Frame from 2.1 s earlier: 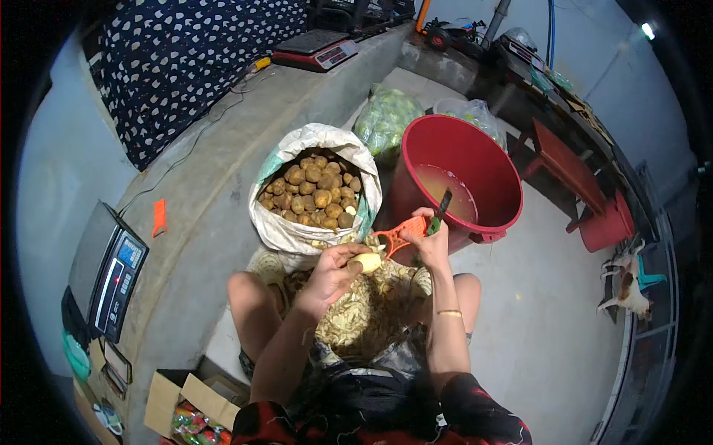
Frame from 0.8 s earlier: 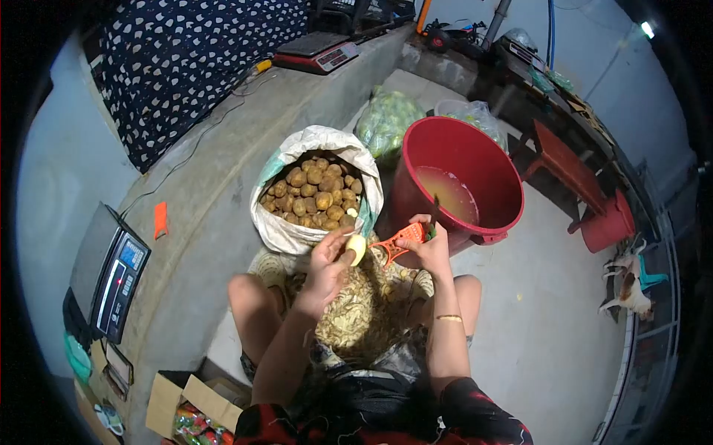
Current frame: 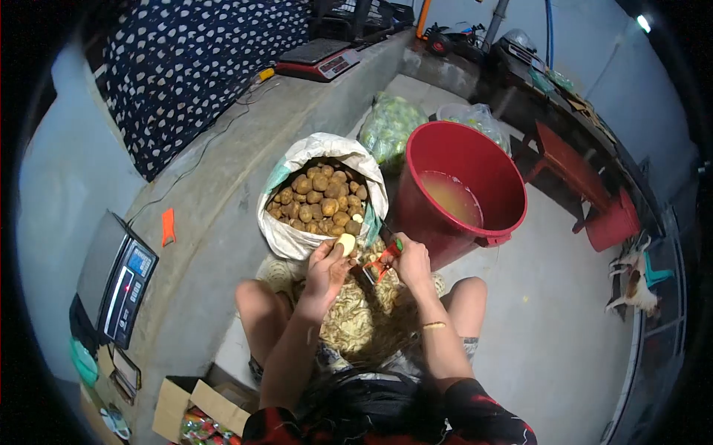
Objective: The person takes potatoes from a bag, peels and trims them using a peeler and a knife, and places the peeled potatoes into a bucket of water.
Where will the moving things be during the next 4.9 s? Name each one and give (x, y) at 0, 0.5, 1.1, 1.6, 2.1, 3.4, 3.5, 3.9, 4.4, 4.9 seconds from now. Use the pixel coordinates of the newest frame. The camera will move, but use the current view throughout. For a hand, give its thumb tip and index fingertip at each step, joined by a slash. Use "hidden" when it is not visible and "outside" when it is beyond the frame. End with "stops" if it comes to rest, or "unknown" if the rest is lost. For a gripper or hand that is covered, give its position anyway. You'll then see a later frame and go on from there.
orange peeler: (382, 261) (463, 268) (444, 266) (429, 260) (438, 261) (374, 277) (365, 280) (357, 275) stops
green-handled knife: (393, 239) (486, 234) (469, 233) (452, 226) (461, 231) (388, 254) (377, 262) stops
small oval potato: (345, 244) (440, 202) hidden hidden hidden hidden hidden hidden hidden hidden
left hand: (340, 248)/(342, 242) (429, 204)/(433, 209) (324, 244)/(320, 225) (313, 271)/(310, 253) (300, 237)/(289, 219) (356, 254)/(354, 234) (357, 260)/(353, 239) (351, 262)/(346, 241) (346, 257)/(341, 235) (349, 261)/(349, 239)
right hand: (387, 256)/(397, 241) (459, 267)/(459, 239) (442, 260)/(447, 241) (427, 254)/(432, 236) (437, 256)/(444, 240) (377, 275)/(388, 249) (367, 277)/(376, 255) (366, 268)/(376, 250) (361, 274)/(373, 254) (360, 276)/(373, 258)

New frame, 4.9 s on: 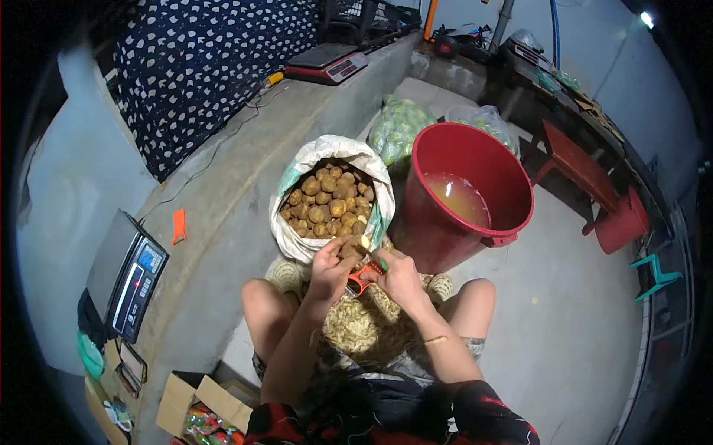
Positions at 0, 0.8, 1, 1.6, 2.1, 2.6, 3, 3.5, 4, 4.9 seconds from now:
orange peeler: (363, 277) (391, 258) (392, 260) (412, 246) (410, 244) (411, 241) (399, 258) (397, 260) (406, 248) (402, 244)
green-handled knife: (378, 260) (421, 238) (421, 238) (446, 225) (444, 224) (444, 224) (435, 234) (430, 236) (440, 225) (436, 225)
round potato: (355, 247) (366, 265) (369, 270) (376, 275) (374, 276) (372, 271) (373, 267) (374, 275) (374, 271) (371, 266)
left hand: (354, 259)/(354, 237) (366, 272)/(369, 245) (369, 284)/(372, 258) (374, 290)/(378, 262) (373, 286)/(377, 259) (371, 281)/(375, 257) (374, 278)/(374, 251) (378, 288)/(379, 260) (375, 283)/(378, 259) (373, 276)/(375, 252)
right hand: (365, 273)/(378, 256) (391, 258)/(401, 241) (388, 262)/(400, 243) (407, 249)/(420, 231) (409, 245)/(420, 227) (406, 242)/(418, 225) (397, 260)/(407, 237) (397, 261)/(405, 237) (402, 249)/(412, 231) (398, 246)/(410, 228)

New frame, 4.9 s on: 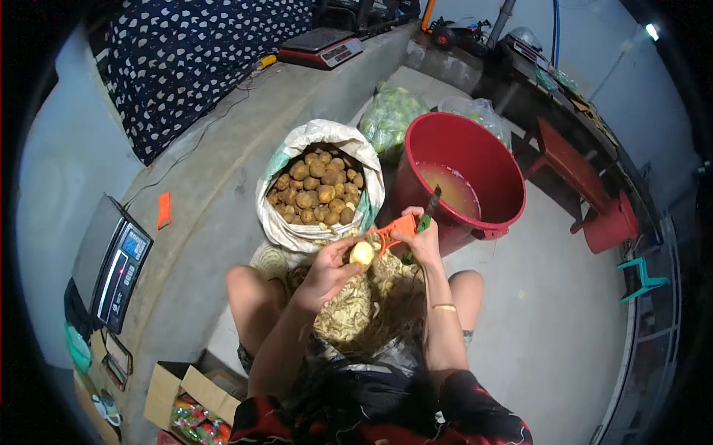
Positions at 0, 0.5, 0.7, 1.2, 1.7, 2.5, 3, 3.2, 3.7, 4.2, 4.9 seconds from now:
orange peeler: (392, 233) (396, 232) (401, 233) (394, 238) (397, 237) (388, 249) (391, 248) (399, 235) (404, 232) (439, 230) (485, 249)
green-handled knife: (428, 215) (431, 215) (434, 218) (429, 217) (432, 215) (424, 223) (429, 222) (438, 216) (440, 216) (474, 217) (514, 235)
round potato: (361, 255) (358, 246) (355, 249) (360, 259) (360, 259) (360, 256) (360, 257) (360, 257) (360, 232) hidden hidden
left hand: (363, 265)/(365, 240) (343, 248)/(354, 234) (351, 255)/(352, 232) (363, 273)/(362, 243) (361, 271)/(362, 244) (361, 270)/(363, 241) (358, 266)/(362, 244) (357, 261)/(363, 243) (351, 255)/(353, 237) (362, 280)/(352, 277) (397, 313)/(395, 309)
right hand: (388, 235)/(401, 217) (395, 228)/(407, 216) (401, 228)/(412, 215) (392, 235)/(403, 221) (394, 234)/(404, 220) (388, 242)/(396, 224) (389, 244)/(400, 225) (398, 231)/(410, 216) (403, 229)/(414, 216) (442, 222)/(451, 210) (489, 239)/(496, 236)

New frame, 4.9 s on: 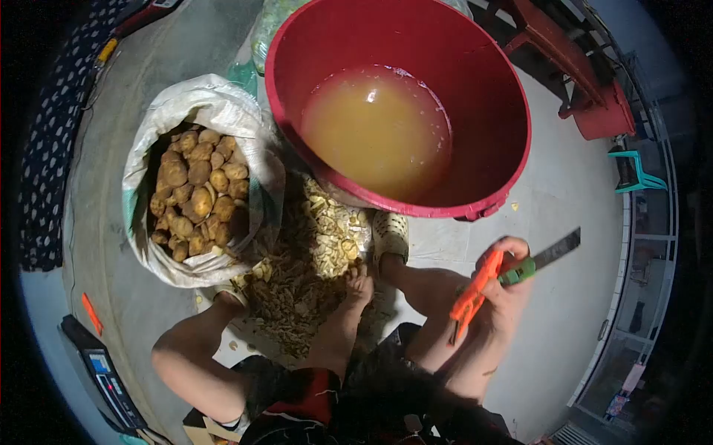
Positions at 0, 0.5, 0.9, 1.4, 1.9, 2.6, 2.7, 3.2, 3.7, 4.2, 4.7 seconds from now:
orange peeler: (472, 296) (462, 284) (394, 283) (297, 336) (278, 364) (289, 339) (276, 345) (265, 348) (273, 343) (278, 325) (270, 360)
green-handled knife: (533, 265) (523, 259) (454, 256) (348, 311) (325, 349) (341, 314) (323, 323) (305, 326) (316, 317) (330, 302) (320, 341)
round potato: hidden hidden (317, 243) (262, 360) (262, 361) (217, 352) (225, 343) (248, 349) (257, 337) (253, 346) (255, 358)
left hand: (367, 282)/(364, 275) (362, 281)/(366, 270) (332, 247)/(323, 229) (267, 356)/(255, 354) (268, 362)/(256, 352) (203, 344)/(216, 334) (194, 331)/(219, 324) (217, 332)/(229, 336) (229, 318)/(238, 322) (228, 330)/(242, 330) (231, 337)/(241, 340)
right hand: (481, 286)/(495, 247) (467, 276)/(489, 241) (398, 276)/(424, 247) (291, 331)/(311, 305) (277, 366)/(283, 343) (286, 336)/(302, 308) (273, 344)/(286, 314) (258, 346)/(272, 316) (266, 341)/(277, 313) (274, 324)/(287, 298) (269, 355)/(274, 332)

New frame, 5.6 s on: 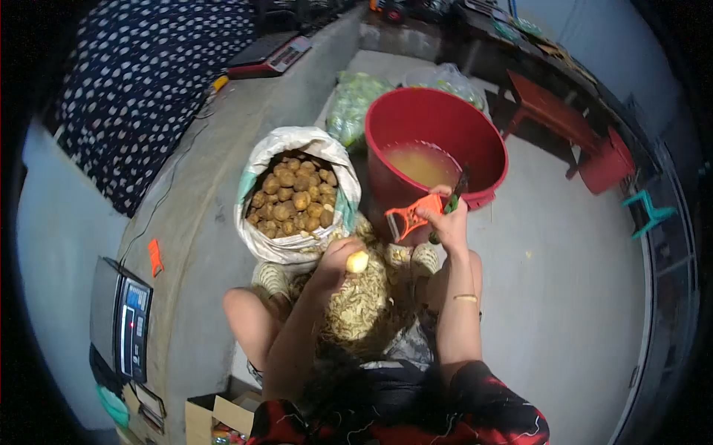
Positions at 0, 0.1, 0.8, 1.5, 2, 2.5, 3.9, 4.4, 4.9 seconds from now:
orange peeler: (413, 216) (435, 212) (475, 223) (458, 218) (430, 218) (373, 235) (371, 235) (372, 231) (363, 239)
green-handled knife: (455, 197) (474, 200) (509, 216) (493, 204) (464, 201) (412, 207) (406, 201) (411, 203) (401, 207)
round potato: (356, 261) (378, 240) hidden hidden hidden hidden hidden hidden hidden
large cut potato: hidden hidden hidden hidden (380, 214) (338, 237) (354, 255) (327, 242) (335, 242)
left hand: (361, 247)/(363, 246) (379, 225)/(383, 232) (383, 285)/(380, 280) (387, 284)/(385, 278) (392, 228)/(381, 196) (348, 258)/(336, 218) (334, 255)/(344, 240) (327, 253)/(336, 237) (336, 267)/(323, 227)
right hand: (416, 209)/(430, 195) (438, 204)/(452, 193) (480, 214)/(491, 209) (462, 209)/(474, 204) (436, 209)/(447, 200) (379, 215)/(386, 206) (374, 212)/(378, 209) (379, 210)/(382, 208) (370, 216)/(372, 213)

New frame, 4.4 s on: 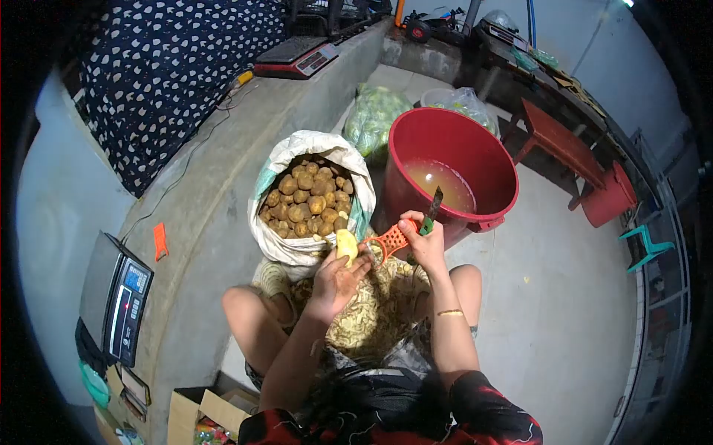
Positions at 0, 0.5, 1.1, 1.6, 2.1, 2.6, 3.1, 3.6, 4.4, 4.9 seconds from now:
orange peeler: (391, 240) (382, 247) (381, 249) (380, 253) (389, 251) (387, 241) (387, 255) (394, 238) (414, 231) (406, 226)
green-handled knife: (430, 218) (420, 221) (413, 223) (418, 227) (432, 222) (425, 219) (432, 226) (436, 218) (448, 216) (433, 211)
large cut potato: (346, 246) (358, 247) (354, 254) (358, 265) (360, 271) (355, 271) (354, 266) (350, 251) hidden hidden
left hand: (346, 256)/(355, 243) (357, 270)/(347, 232) (362, 275)/(353, 260) (364, 287)/(354, 245) (355, 288)/(359, 254) (344, 285)/(360, 253) (343, 278)/(359, 247) (339, 259)/(344, 245) (280, 208)/(275, 200) (280, 180)/(272, 179)
right hand: (400, 221)/(402, 220) (391, 226)/(392, 224) (385, 229)/(385, 228) (384, 231)/(388, 224) (396, 226)/(399, 223) (393, 224)/(397, 220) (392, 234)/(396, 226) (405, 222)/(408, 219) (427, 215)/(434, 210) (414, 212)/(423, 207)

